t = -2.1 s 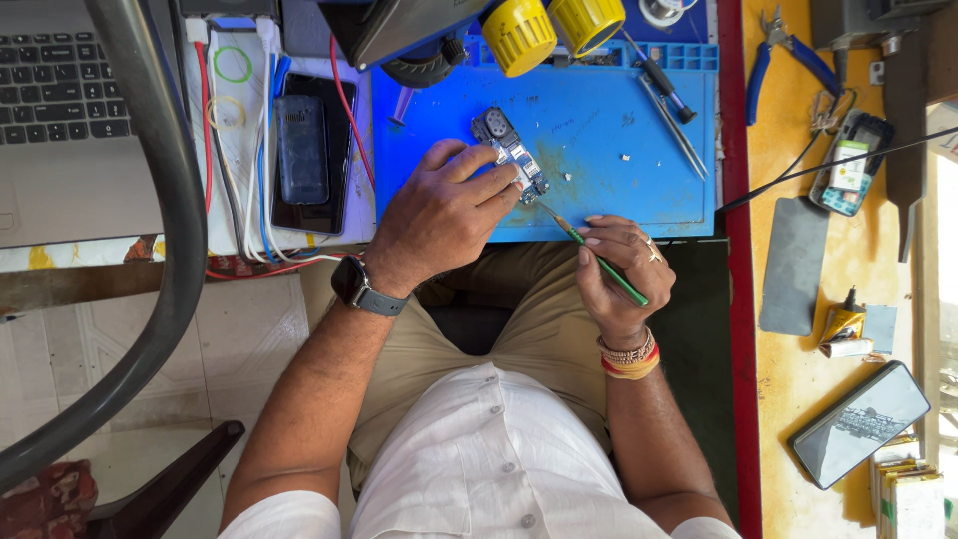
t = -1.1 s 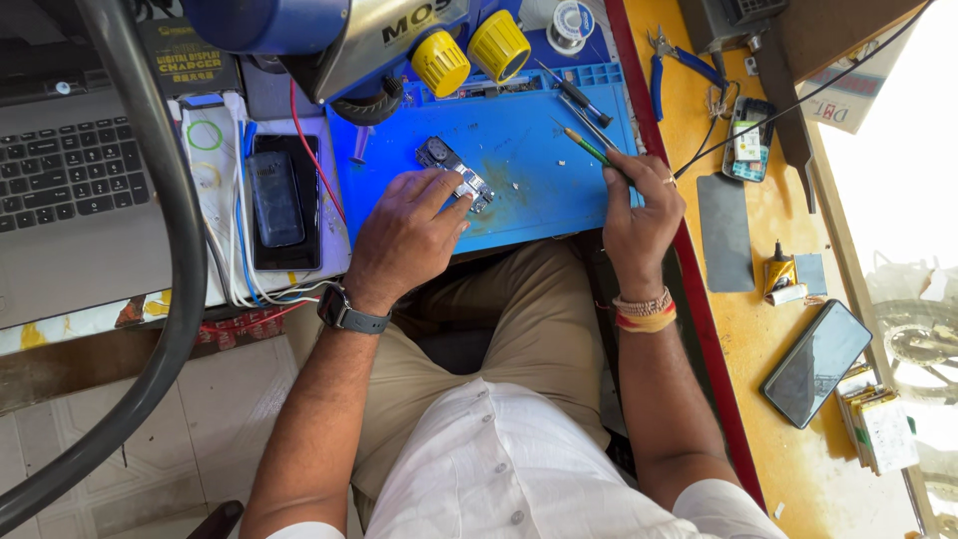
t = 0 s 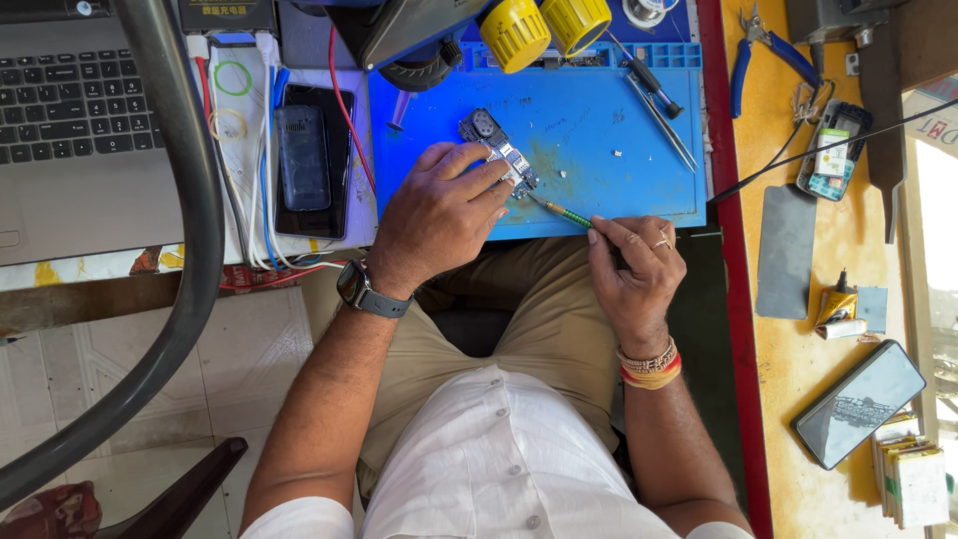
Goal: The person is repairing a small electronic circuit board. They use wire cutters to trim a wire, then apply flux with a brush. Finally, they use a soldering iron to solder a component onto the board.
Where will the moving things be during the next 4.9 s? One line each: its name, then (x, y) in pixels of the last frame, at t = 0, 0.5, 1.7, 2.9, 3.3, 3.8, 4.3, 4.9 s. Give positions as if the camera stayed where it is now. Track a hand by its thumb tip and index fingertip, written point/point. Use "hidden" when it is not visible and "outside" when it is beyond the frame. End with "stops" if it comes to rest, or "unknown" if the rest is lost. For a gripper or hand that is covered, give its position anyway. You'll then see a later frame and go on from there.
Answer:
green-handled thin tool: (576, 219) (585, 215) (609, 206) (616, 206) stops
left hand: (507, 211)/(508, 188) (506, 212)/(507, 188) (546, 224)/(554, 181) stops
right hand: (592, 229)/(596, 218) (608, 228)/(611, 218) (629, 221)/(635, 210) (638, 222)/(645, 213) stops

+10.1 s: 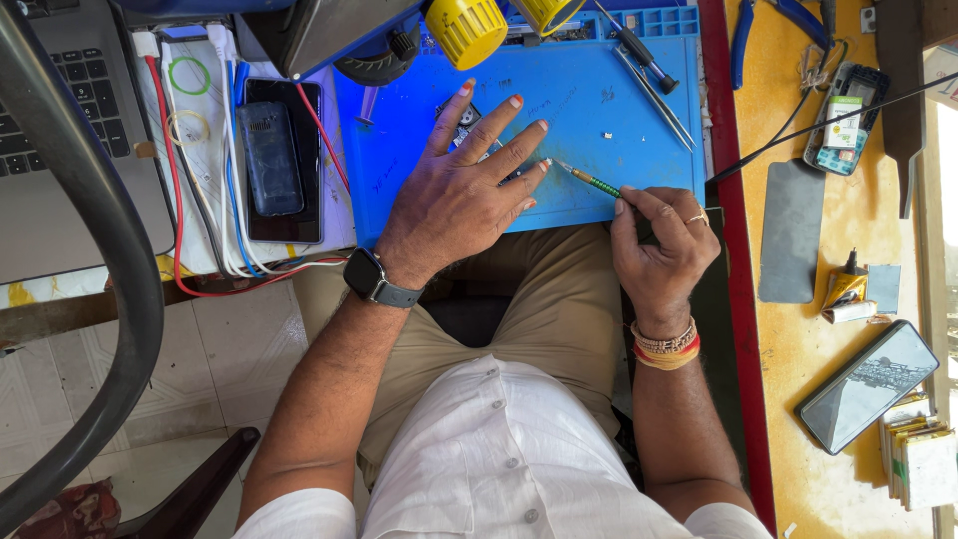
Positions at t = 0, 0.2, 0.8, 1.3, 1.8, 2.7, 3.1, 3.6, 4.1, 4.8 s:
green-handled thin tool: (602, 186) (602, 183) (601, 185) (625, 128) (609, 143) (649, 98) stops
white spool of solder wire: hidden hidden hidden outside outside outside outside (602, 19) (564, 43) (564, 43)
small phone circuit board: (481, 141) (480, 141) (481, 140) (489, 135) (485, 132) (479, 128) (473, 124) (469, 121) (473, 122) hidden
left hand: (533, 209)/(536, 172) (534, 208)/(537, 171) (534, 207)/(539, 170) (537, 203)/(550, 165) (534, 200)/(546, 166) (533, 201)/(542, 163) (532, 202)/(527, 153) stops
right hand: (623, 201)/(629, 192) (623, 198)/(629, 191) (621, 200)/(628, 190) (657, 124)/(663, 118) (620, 164)/(634, 147) (673, 74)/(694, 60) outside (565, 41)/outside (672, 43)/(705, 4) outside

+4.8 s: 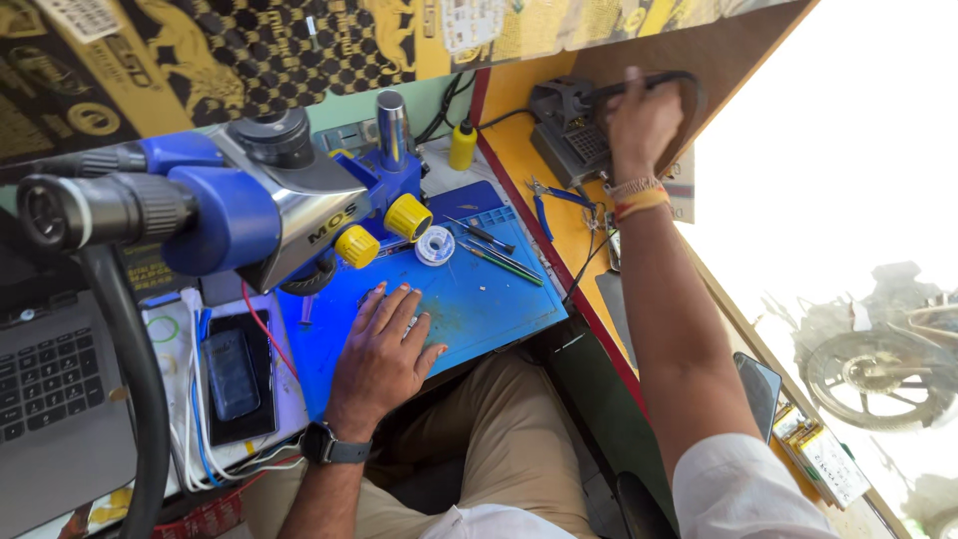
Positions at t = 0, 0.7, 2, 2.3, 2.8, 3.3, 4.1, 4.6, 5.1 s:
black soldering iron: (614, 93) (611, 155) (541, 298) (543, 301) (532, 322) stops
small phone circuit board: hidden hidden (398, 328) (381, 312) stops
left hand: (443, 347)/(424, 317) (441, 347)/(422, 319) (434, 352)/(417, 318) (421, 347)/(417, 306) (421, 346)/(413, 336) (423, 346)/(413, 326) stops
right hand: (629, 50)/(633, 77) (600, 111)/(598, 121) (521, 292)/(524, 287) (521, 294)/(526, 289) (501, 312)/(507, 305) stops

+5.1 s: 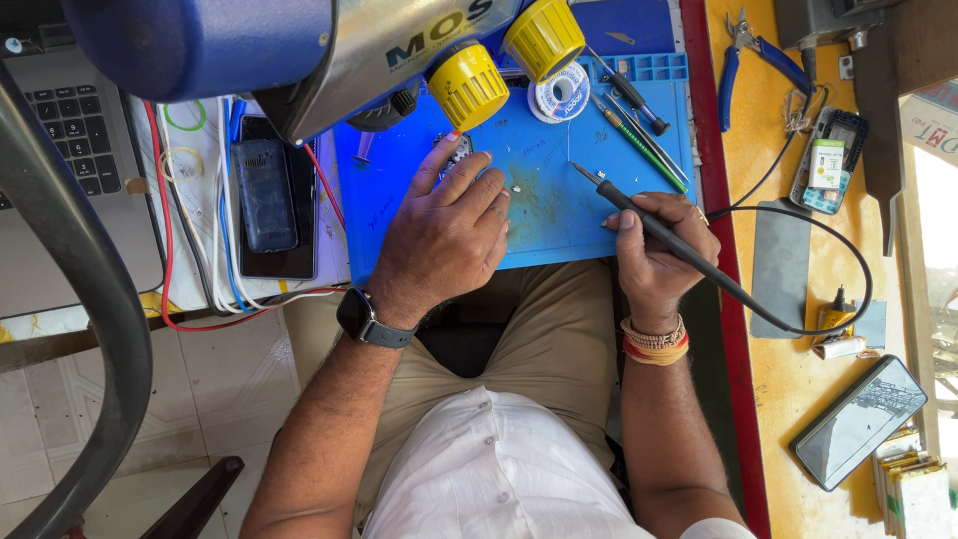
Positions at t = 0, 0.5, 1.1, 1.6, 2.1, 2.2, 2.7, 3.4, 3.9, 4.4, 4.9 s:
black soldering iron: (662, 234) (720, 205) (651, 239) (625, 244) stops
right hand: (630, 208)/(638, 202) (716, 190)/(704, 192) (622, 219)/(634, 214) (593, 220)/(606, 217) (593, 220)/(606, 215) (593, 220)/(604, 215) (598, 220)/(610, 215) stops

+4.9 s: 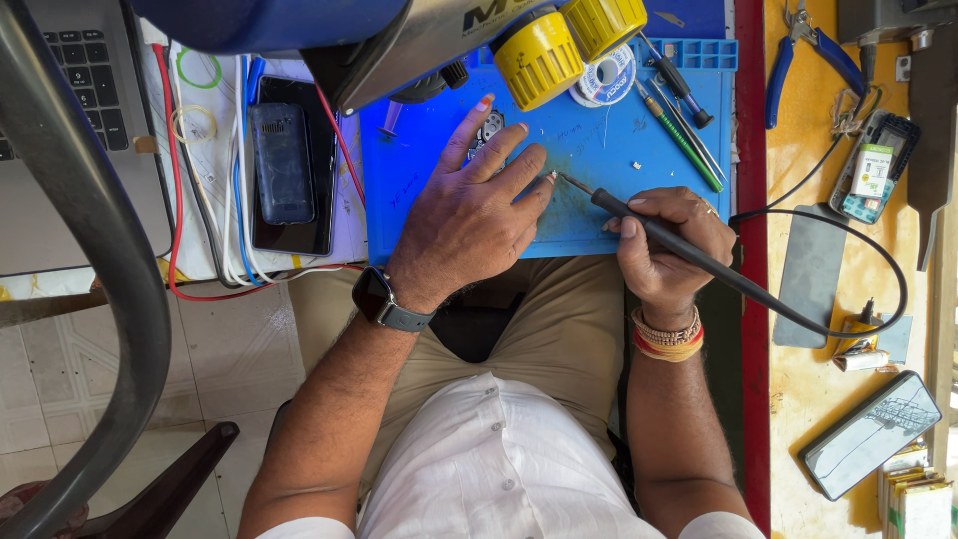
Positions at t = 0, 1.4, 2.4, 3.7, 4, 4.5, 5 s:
black soldering iron: (662, 235) (674, 238) (693, 230) (706, 221) (734, 210) (708, 219) (708, 217)
right hand: (628, 208)/(644, 204) (643, 206)/(657, 202) (665, 194)/(672, 193) (681, 187)/(688, 190) (723, 185)/(716, 186) (675, 185)/(686, 185) (677, 184)/(685, 185)

